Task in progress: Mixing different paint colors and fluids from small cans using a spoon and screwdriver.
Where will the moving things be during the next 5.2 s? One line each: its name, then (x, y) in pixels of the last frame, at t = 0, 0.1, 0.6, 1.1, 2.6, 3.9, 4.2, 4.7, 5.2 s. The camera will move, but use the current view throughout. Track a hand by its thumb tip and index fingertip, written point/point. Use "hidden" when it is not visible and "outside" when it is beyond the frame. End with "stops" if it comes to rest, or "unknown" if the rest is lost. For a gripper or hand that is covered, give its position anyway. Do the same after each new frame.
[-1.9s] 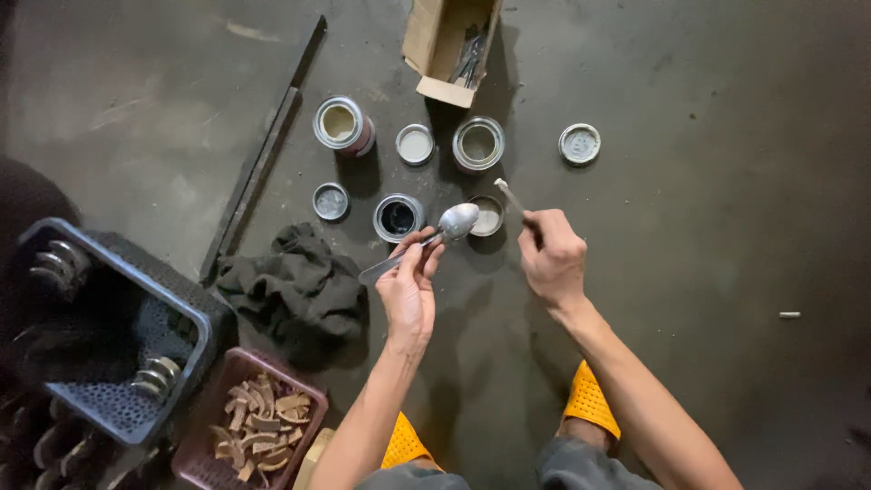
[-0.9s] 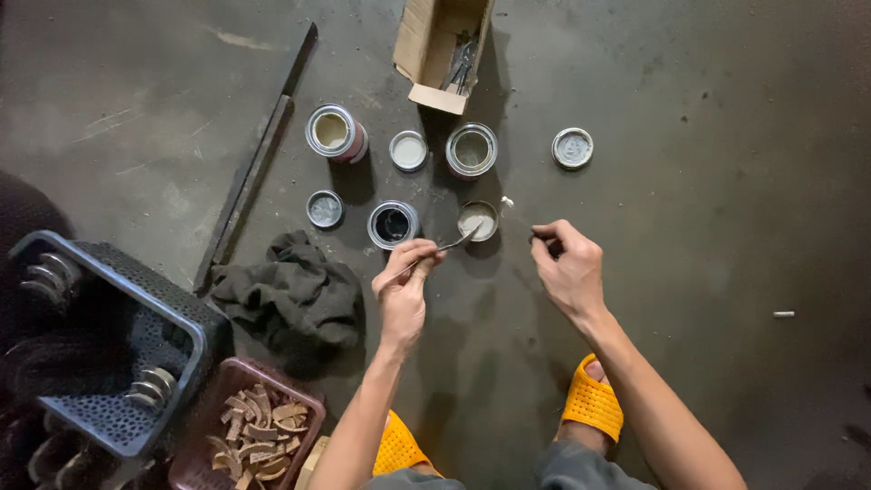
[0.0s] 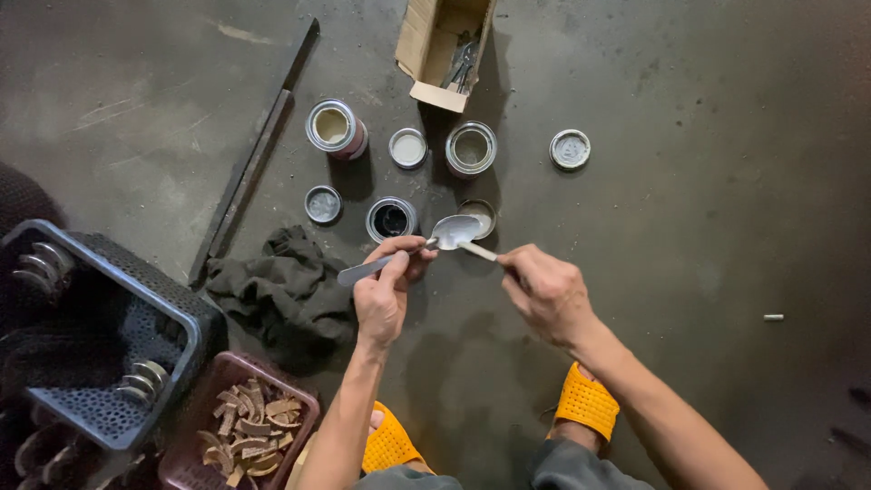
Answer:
metal spoon: (416, 249) (415, 250) (425, 244) (427, 247) (425, 164) (437, 161) stops
thin flat metal mixing stick: (495, 257) (508, 239) (511, 262) (491, 261) (525, 217) (511, 224) (512, 223) (504, 235) (498, 234)
left hand: (400, 251)/(417, 241) (397, 252)/(414, 242) (389, 250)/(401, 241) (394, 252)/(407, 245) (422, 151)/(419, 159) (439, 142)/(440, 156) (443, 146)/(443, 158) (443, 144)/(433, 166) (440, 141)/(437, 155)
right hand: (506, 276)/(506, 262) (519, 258)/(520, 245) (517, 266)/(518, 258) (503, 258)/(495, 260) (522, 234)/(506, 212) (498, 236)/(489, 225) (498, 232)/(483, 222) (497, 246)/(489, 235) (492, 246)/(482, 233)

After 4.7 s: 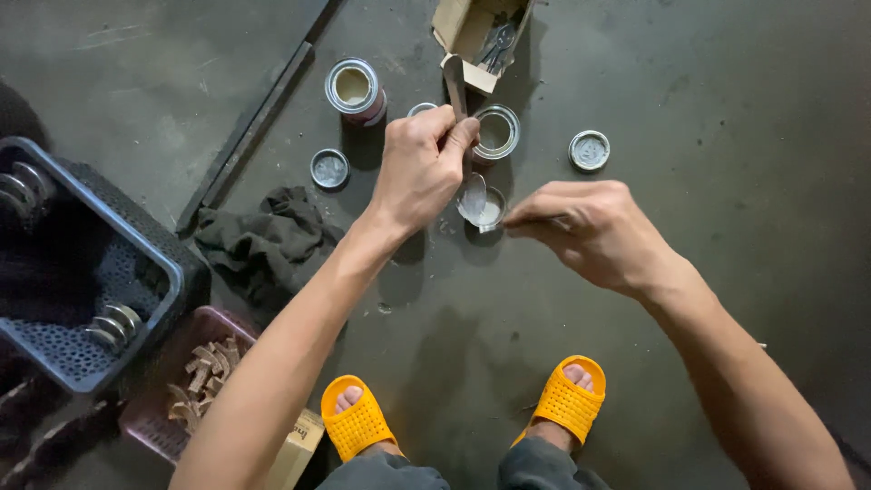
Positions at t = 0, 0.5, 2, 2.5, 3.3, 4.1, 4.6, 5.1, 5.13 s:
metal spoon: (464, 142) (462, 137) (415, 188) (432, 206) (443, 224) (438, 219) (319, 190) (324, 251) (324, 251)
thin flat metal mixing stick: (525, 222) (518, 221) (566, 214) (506, 214) (481, 240) (497, 211) (506, 223) stops
dark crumpled rag: (265, 248) (265, 248) (265, 248) (265, 248) (265, 248) (265, 248) (265, 248) (260, 262) (254, 263)
left hand: (474, 119)/(458, 141) (472, 115)/(464, 130) (407, 197)/(413, 188) (421, 220)/(426, 208) (438, 243)/(447, 226) (424, 247)/(431, 222) (270, 275)/(265, 271) (284, 274)/(280, 266) (277, 273)/(273, 268)
right hand: (515, 233)/(509, 220) (509, 232)/(501, 218) (592, 228)/(564, 209) (520, 223)/(512, 212) (495, 239)/(489, 242) (473, 220)/(445, 229) (327, 198)/(332, 205) (329, 276)/(334, 261) (326, 273)/(334, 264)

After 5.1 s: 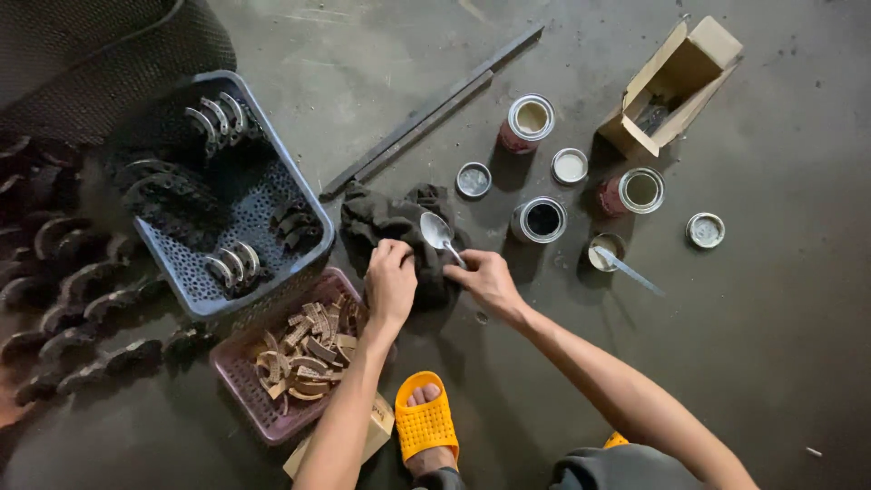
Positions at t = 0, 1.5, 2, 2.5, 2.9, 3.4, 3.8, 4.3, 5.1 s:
metal spoon: (450, 248) (415, 241) (446, 262) (472, 243) (441, 237) (456, 284) (492, 280) (431, 246) (441, 262)
left hand: (409, 255)/(407, 249) (408, 237)/(414, 237) (405, 242)/(407, 246) (390, 236)/(379, 222) (397, 255)/(397, 241) (389, 248)/(394, 236) (350, 250)/(367, 239) (402, 259)/(397, 238) (401, 231)/(406, 224)
right hand: (449, 268)/(453, 262) (437, 269)/(438, 267) (450, 274)/(455, 277) (485, 269)/(490, 275) (452, 257)/(447, 266) (468, 297)/(469, 301) (508, 286)/(510, 292) (439, 259)/(437, 269) (450, 275)/(459, 294)

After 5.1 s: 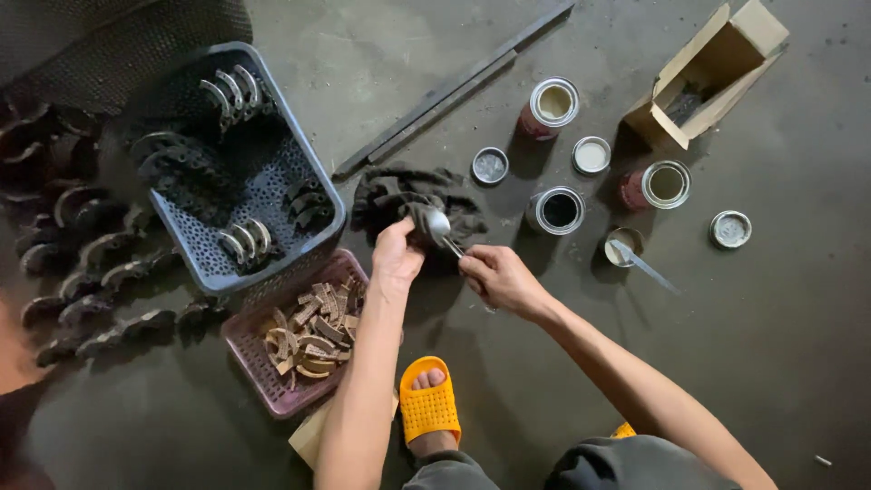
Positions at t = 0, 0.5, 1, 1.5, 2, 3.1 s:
metal spoon: (453, 246) (476, 212) (462, 240) (511, 237) (465, 210) (508, 236)
left hand: (415, 213)/(420, 207) (390, 231)/(397, 215) (438, 200)/(430, 206) (385, 245)/(395, 233) (396, 229)/(412, 217) (389, 217)/(363, 221)
right hand: (462, 261)/(469, 280) (484, 228)/(484, 239) (464, 248)/(471, 260) (520, 257)/(518, 270) (473, 229)/(472, 235) (513, 254)/(508, 262)

